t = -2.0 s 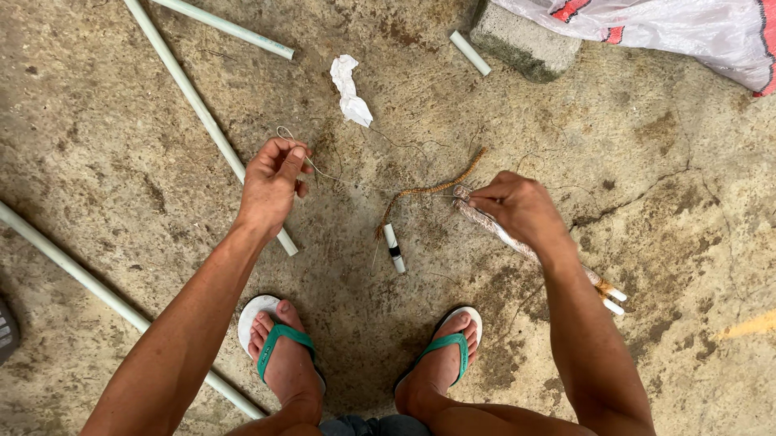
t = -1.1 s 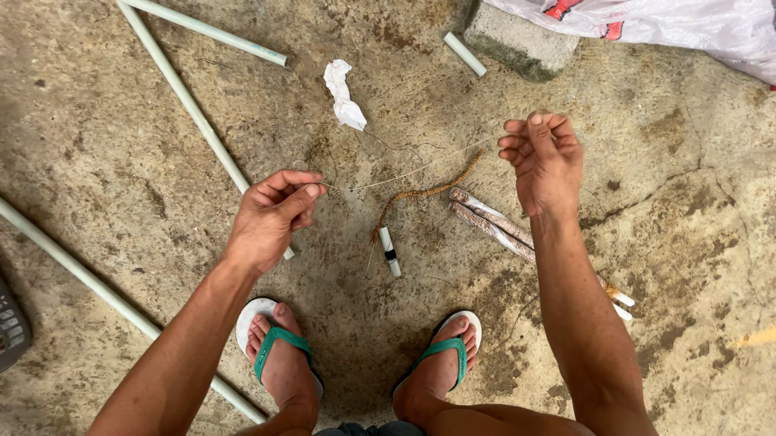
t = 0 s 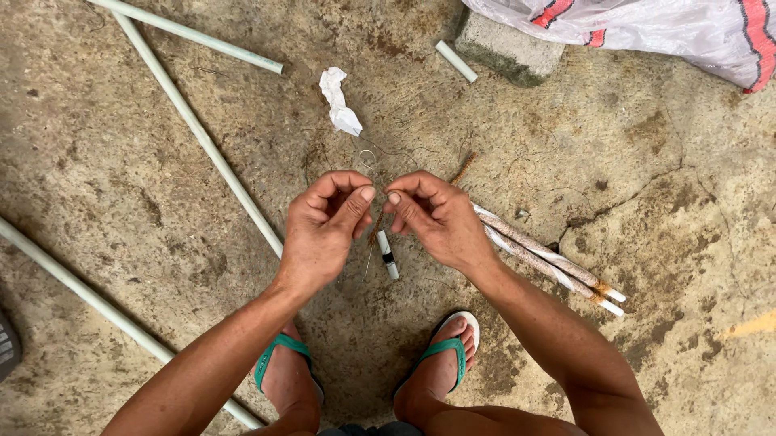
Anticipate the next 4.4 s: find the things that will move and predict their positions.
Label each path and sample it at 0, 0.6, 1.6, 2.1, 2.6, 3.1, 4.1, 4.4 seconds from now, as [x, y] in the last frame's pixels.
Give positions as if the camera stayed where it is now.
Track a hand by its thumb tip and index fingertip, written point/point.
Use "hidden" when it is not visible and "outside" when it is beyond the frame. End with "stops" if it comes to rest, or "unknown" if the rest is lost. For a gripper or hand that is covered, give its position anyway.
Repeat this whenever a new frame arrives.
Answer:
thin metal wire: [377, 188] [387, 193] [387, 171] [336, 272] [369, 150] [352, 182] hidden hidden
left hand: [368, 192]/[371, 186] [382, 198]/[382, 186] [376, 188]/[377, 189] [384, 189]/[393, 191] [300, 154]/[309, 165] [205, 207]/[220, 204] [311, 187]/[296, 146] [200, 71]/[220, 78]
right hand: [395, 203]/[386, 194] [394, 208]/[386, 198] [408, 183]/[403, 188] [411, 172]/[405, 170] [468, 160]/[461, 161] [484, 169]/[475, 166] [366, 119]/[367, 125] outside

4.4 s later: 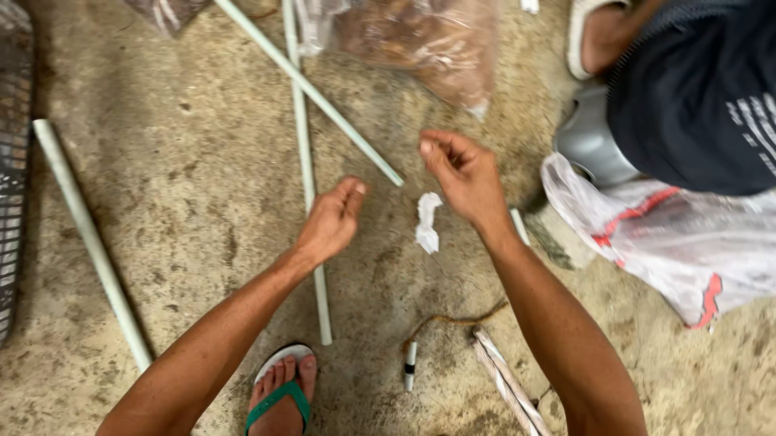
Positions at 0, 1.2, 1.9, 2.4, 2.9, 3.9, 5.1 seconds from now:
coarse dark brown fiber clump: hidden hidden outside hidden hidden [358, 247] [358, 247]
soft orange fiber tuft: hidden hidden hidden [349, 43] [349, 43] [349, 43] [390, 89]
left hand: [364, 184]/[367, 188] [265, 151]/[262, 148] [271, 160]/[269, 150] [268, 158]/[267, 150] [267, 146]/[266, 148] [262, 144]/[260, 142] [263, 142]/[261, 140]
right hand: [420, 150]/[417, 140] [299, 42]/[306, 14] outside unknown

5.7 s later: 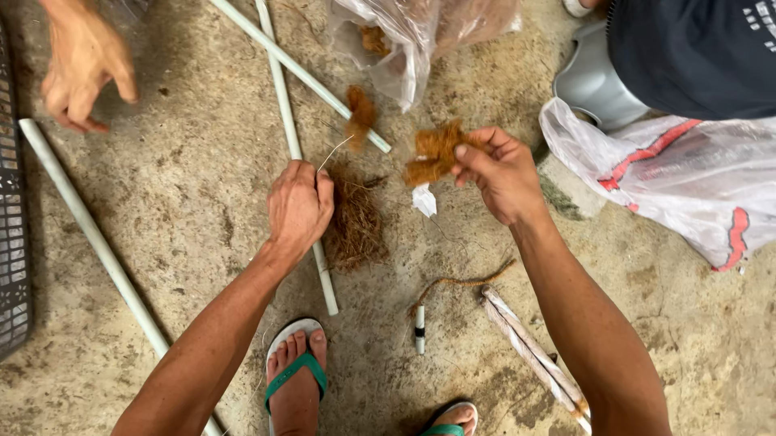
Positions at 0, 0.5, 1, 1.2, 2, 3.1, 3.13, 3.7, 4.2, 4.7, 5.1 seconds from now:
thin metal wire: [330, 155] [351, 198] [342, 208] [345, 215] [345, 234] [415, 261] [415, 262] [452, 283] [452, 286] [451, 289] [448, 278]
coarse dark brown fiber clump: [354, 222] [354, 222] [354, 222] [354, 222] [344, 232] [361, 257] stops
soft orange fiber tuft: [436, 151] [398, 239] [398, 239] [398, 239] [399, 242] [404, 255] stops
loose orange fiber pieces: [360, 115] [360, 115] [360, 115] [298, 77] [430, 251] [428, 276] stops
short pipe with black tape: [420, 329] [420, 329] [420, 329] [420, 329] [420, 329] [432, 329] [436, 331] [512, 325] [476, 332] [528, 336] [538, 327]
twisted brown fiber cord: [458, 281] [458, 281] [458, 281] [458, 281] [458, 281] [458, 281] [458, 281] [511, 309] [493, 292] [482, 278] [481, 268]
left hand: [321, 168]/[317, 171] [356, 221]/[331, 210] [353, 239]/[331, 231] [356, 245]/[332, 239] [353, 265]/[333, 260] [408, 286]/[414, 281] [408, 286]/[415, 282] [440, 299]/[434, 315] [453, 314]/[441, 311] [457, 323]/[445, 312] [452, 314]/[440, 304]
right hand: [460, 152]/[461, 144] [387, 178]/[377, 160] [340, 90]/[319, 68] [301, 142]/[290, 93] [398, 251]/[402, 226] [427, 340]/[440, 313] [431, 341]/[443, 313] [514, 353]/[502, 337] [477, 354]/[469, 343] [518, 334]/[515, 326] [530, 320]/[529, 307]

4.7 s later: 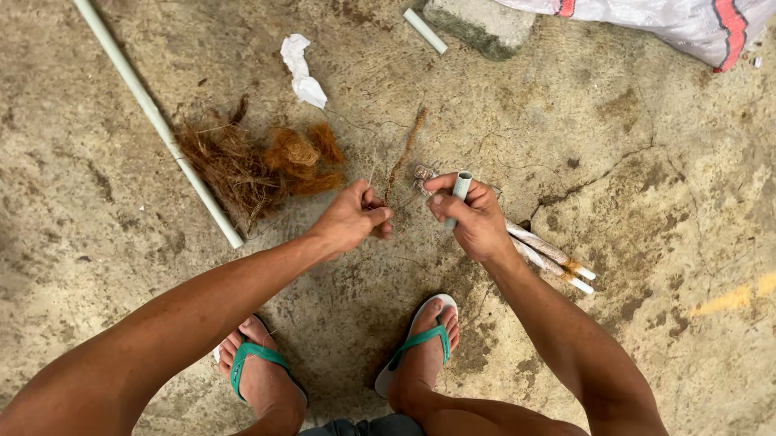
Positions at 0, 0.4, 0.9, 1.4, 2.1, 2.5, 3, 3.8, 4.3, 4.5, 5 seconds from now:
thin metal wire: [371, 177] [361, 165] [372, 164] [379, 148] [375, 288] [389, 293] [306, 190] [322, 201] [249, 144] [247, 141] [251, 136]
short pipe with black tape: [457, 197] [467, 184] [439, 213] [407, 195] [417, 355] [457, 359] [461, 307] [413, 240] [340, 141] [317, 133] [336, 150]
twisted brown fiber cord: [404, 155] [397, 143] [416, 144] [418, 140] [486, 281] [470, 301] [401, 158] [381, 188] stops
left hand: [389, 211]/[371, 204] [380, 203]/[360, 196] [389, 199]/[372, 193] [392, 179]/[381, 178] [382, 337]/[371, 330] [394, 348]/[378, 339] [331, 232]/[313, 240] [322, 212]/[328, 229] [253, 165]/[267, 171] [251, 165]/[264, 168] [286, 156]/[265, 164]
right hand: [436, 196]/[428, 186] [445, 175]/[441, 161] [414, 201]/[398, 197] [398, 195]/[397, 191] [398, 357]/[427, 365] [423, 358]/[474, 366] [433, 298]/[436, 315] [385, 232]/[390, 244] [309, 152]/[318, 140] [275, 155]/[299, 128] [295, 159]/[314, 168]

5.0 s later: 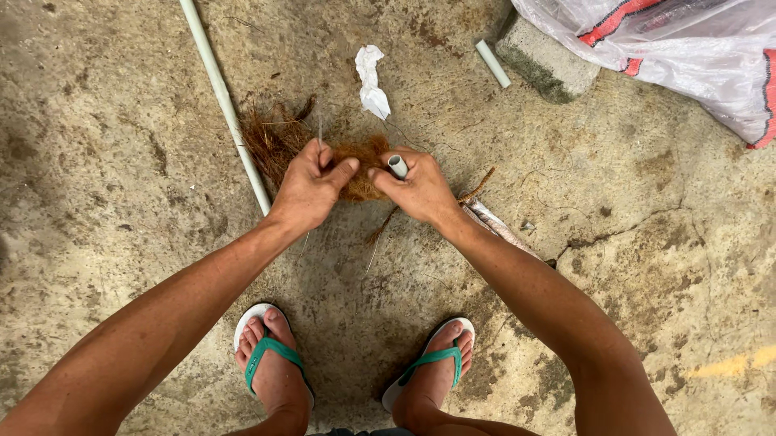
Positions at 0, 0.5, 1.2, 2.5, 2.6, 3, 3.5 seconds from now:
thin metal wire: [320, 139] [308, 239] [253, 224] [358, 143] [357, 144] [347, 145] [356, 146]
soft orange fiber tuft: [361, 167] [371, 185] [454, 168] [411, 187] [411, 190] [411, 187] [401, 192]
short pipe with black tape: [399, 167] [408, 186] [487, 176] [471, 181] [469, 179] [483, 176] [451, 184]
left hand: [349, 164]/[328, 168] [352, 166]/[335, 169] [285, 135]/[267, 147] [395, 191]/[365, 181] [395, 192]/[366, 181] [390, 187]/[356, 182] [391, 192]/[359, 186]
right hand: [362, 170]/[377, 182] [375, 195]/[387, 201] [455, 177]/[461, 188] [436, 180]/[434, 175] [434, 181]/[433, 178] [450, 176]/[446, 164] [415, 199]/[424, 182]

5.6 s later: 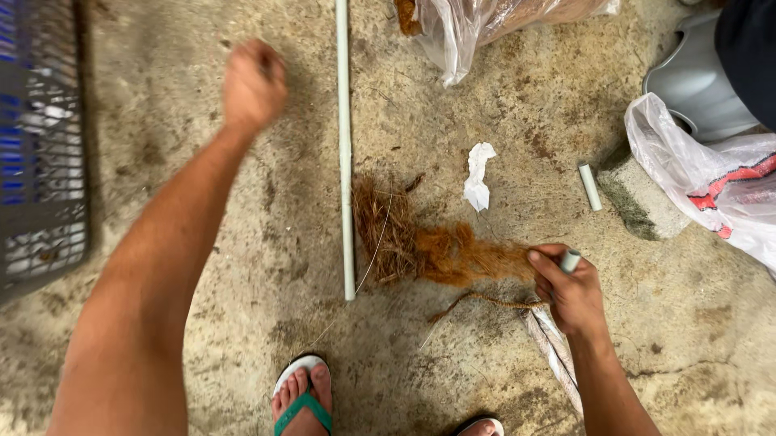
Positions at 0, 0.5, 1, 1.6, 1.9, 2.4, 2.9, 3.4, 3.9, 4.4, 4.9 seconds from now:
soft orange fiber tuft: [497, 259] [507, 312] [520, 297] [478, 298] [485, 305] stops
short pipe with black tape: [570, 260] [580, 322] [600, 314] [541, 306] [544, 292] [515, 238] [586, 228] [601, 236] [609, 252] [589, 289] [592, 336]
small clear bag of fibers: hidden hidden [246, 50] [407, 221] [429, 237] [433, 239] [467, 207] [473, 223] [476, 235] [476, 246] [471, 246]
right hand: [534, 259]/[533, 256] [546, 315]/[545, 309] [566, 306]/[570, 298] [518, 299]/[522, 287] [515, 286]/[514, 269] [473, 239]/[471, 237] [534, 215]/[532, 220] [552, 220]/[554, 227] [555, 238]/[558, 244] [551, 263]/[553, 260] [519, 283]/[520, 280]

